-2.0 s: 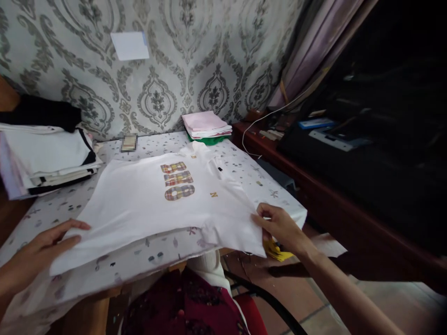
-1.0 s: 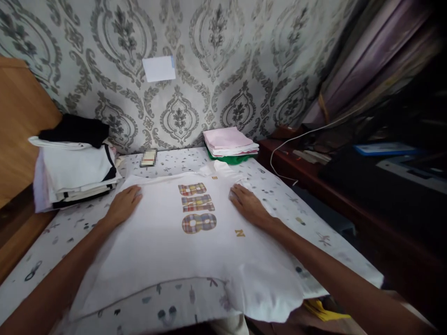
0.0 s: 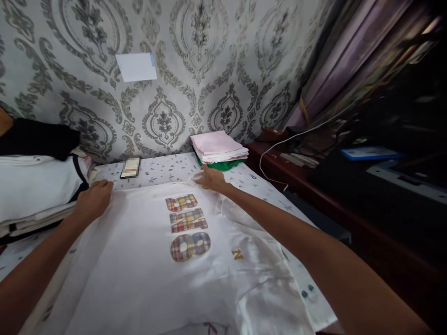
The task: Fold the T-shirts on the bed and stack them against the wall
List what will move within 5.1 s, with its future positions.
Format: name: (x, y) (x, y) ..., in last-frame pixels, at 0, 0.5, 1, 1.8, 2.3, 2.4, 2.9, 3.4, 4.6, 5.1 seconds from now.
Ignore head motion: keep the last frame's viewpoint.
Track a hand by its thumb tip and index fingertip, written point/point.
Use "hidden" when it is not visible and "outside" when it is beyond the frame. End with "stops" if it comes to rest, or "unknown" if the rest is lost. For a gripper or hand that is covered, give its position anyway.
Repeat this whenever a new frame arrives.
white T-shirt with plaid letters: (175, 244) (171, 252) (170, 255) (172, 249) (173, 252) (173, 252) (172, 253) (171, 256) (174, 253) (170, 260)
left hand: (108, 190)/(111, 191) (100, 204)/(101, 207) (90, 218)/(93, 225) (114, 215)/(115, 216) (109, 216)/(112, 215) (105, 216)/(107, 215) (100, 226)/(103, 220) (89, 224)/(97, 222) (113, 221)/(108, 209) (115, 238)/(114, 220)
right hand: (198, 179)/(202, 171) (220, 183)/(217, 171) (225, 219)/(219, 206) (235, 185)/(232, 185) (227, 185)/(221, 184) (229, 184)/(223, 184) (227, 230)/(221, 224) (234, 220)/(226, 222) (214, 198)/(215, 187) (226, 238)/(215, 221)

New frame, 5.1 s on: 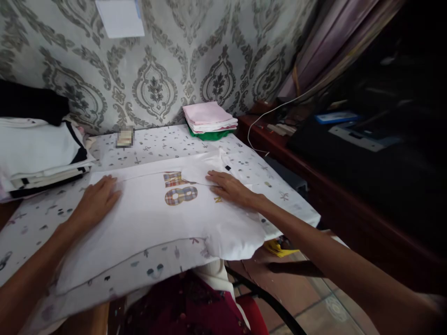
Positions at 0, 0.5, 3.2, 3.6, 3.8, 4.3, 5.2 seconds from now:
white T-shirt with plaid letters: (166, 205) (170, 202) (166, 186) (165, 186) (165, 186) (166, 186) (169, 188)
left hand: (119, 190)/(117, 179) (183, 181)/(184, 183) (90, 200)/(87, 200) (92, 200)/(90, 199) (94, 200)/(90, 199) (82, 201)/(76, 198) (126, 192)/(119, 179)
right hand: (211, 187)/(203, 176) (216, 175)/(209, 171) (236, 179)/(235, 171) (213, 161)/(214, 159) (216, 158)/(213, 160) (212, 162)/(211, 160) (199, 176)/(198, 165)

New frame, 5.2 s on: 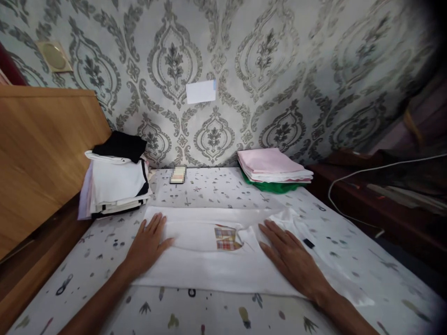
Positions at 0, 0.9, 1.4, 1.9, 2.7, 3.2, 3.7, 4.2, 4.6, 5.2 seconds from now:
white T-shirt with plaid letters: (218, 249) (211, 243) (212, 244) (215, 246) (217, 250) (218, 249) (239, 256) (251, 251) (250, 249) (250, 248)
left hand: (170, 238)/(166, 218) (165, 239)/(163, 221) (165, 237)/(164, 218) (167, 236)/(163, 218) (141, 241)/(147, 227) unknown
right hand: (262, 245)/(258, 225) (270, 223)/(270, 211) (299, 228)/(294, 214) (322, 276)/(315, 251) (144, 304)/(143, 295) (134, 275)/(131, 271) (183, 274)/(185, 271) (233, 282)/(230, 278) (232, 274)/(223, 254) (233, 268)/(228, 260)

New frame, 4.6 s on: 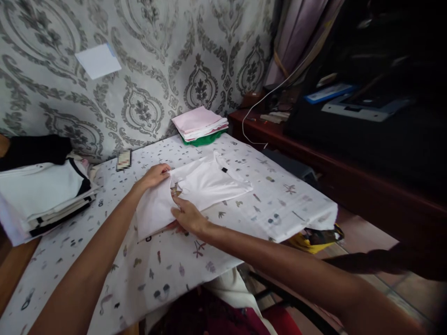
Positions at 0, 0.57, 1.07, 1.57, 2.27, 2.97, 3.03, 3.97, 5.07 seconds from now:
white T-shirt with plaid letters: (187, 191) (186, 190) (186, 190) (185, 194) (185, 193) (183, 192) (183, 191) (197, 185) (212, 178)
left hand: (169, 175)/(171, 172) (169, 170)/(168, 171) (167, 169)/(168, 170) (149, 180)/(151, 179) (147, 179)/(147, 181) (169, 236)/(169, 212) (169, 238)/(169, 214) unknown
right hand: (170, 210)/(164, 203) (168, 207)/(168, 204) (178, 206)/(175, 197) (168, 177)/(171, 176) (169, 176)/(166, 170) (142, 190)/(138, 189) (140, 191)/(135, 189) (176, 165)/(164, 165) (241, 143)/(221, 148)

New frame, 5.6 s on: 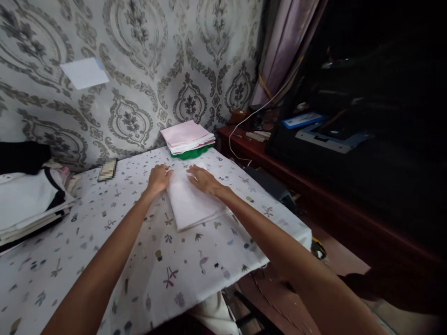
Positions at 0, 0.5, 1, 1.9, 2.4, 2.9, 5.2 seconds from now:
white T-shirt with plaid letters: (196, 199) (194, 199) (192, 197) (198, 198) (180, 204) (183, 183) (182, 133)
black T-shirt: (22, 156) (22, 156) (22, 156) (22, 156) (22, 156) (22, 156) outside
left hand: (173, 171)/(174, 172) (173, 174)/(170, 177) (187, 221)/(182, 219) (182, 211)/(174, 210) (146, 201)/(147, 201) (169, 190)/(164, 182) outside
right hand: (188, 178)/(185, 173) (186, 183)/(188, 173) (186, 184)/(187, 174) (194, 171)/(191, 170) (196, 182)/(200, 180) (197, 161)/(197, 161) unknown

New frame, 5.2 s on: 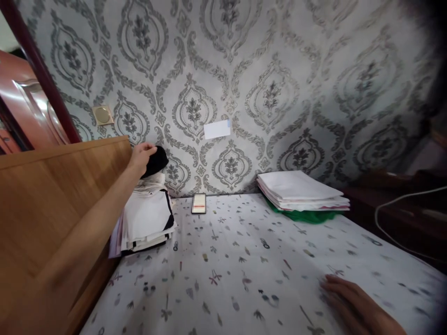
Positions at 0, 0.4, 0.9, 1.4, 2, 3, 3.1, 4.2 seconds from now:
black T-shirt: (155, 161) (234, 308) (261, 312) (266, 328) outside outside outside (285, 313)
left hand: (157, 150)/(153, 151) (233, 271)/(226, 269) (221, 302)/(220, 289) (192, 275)/(185, 268) outside outside (173, 320)/(165, 325) (252, 198)/(250, 193)

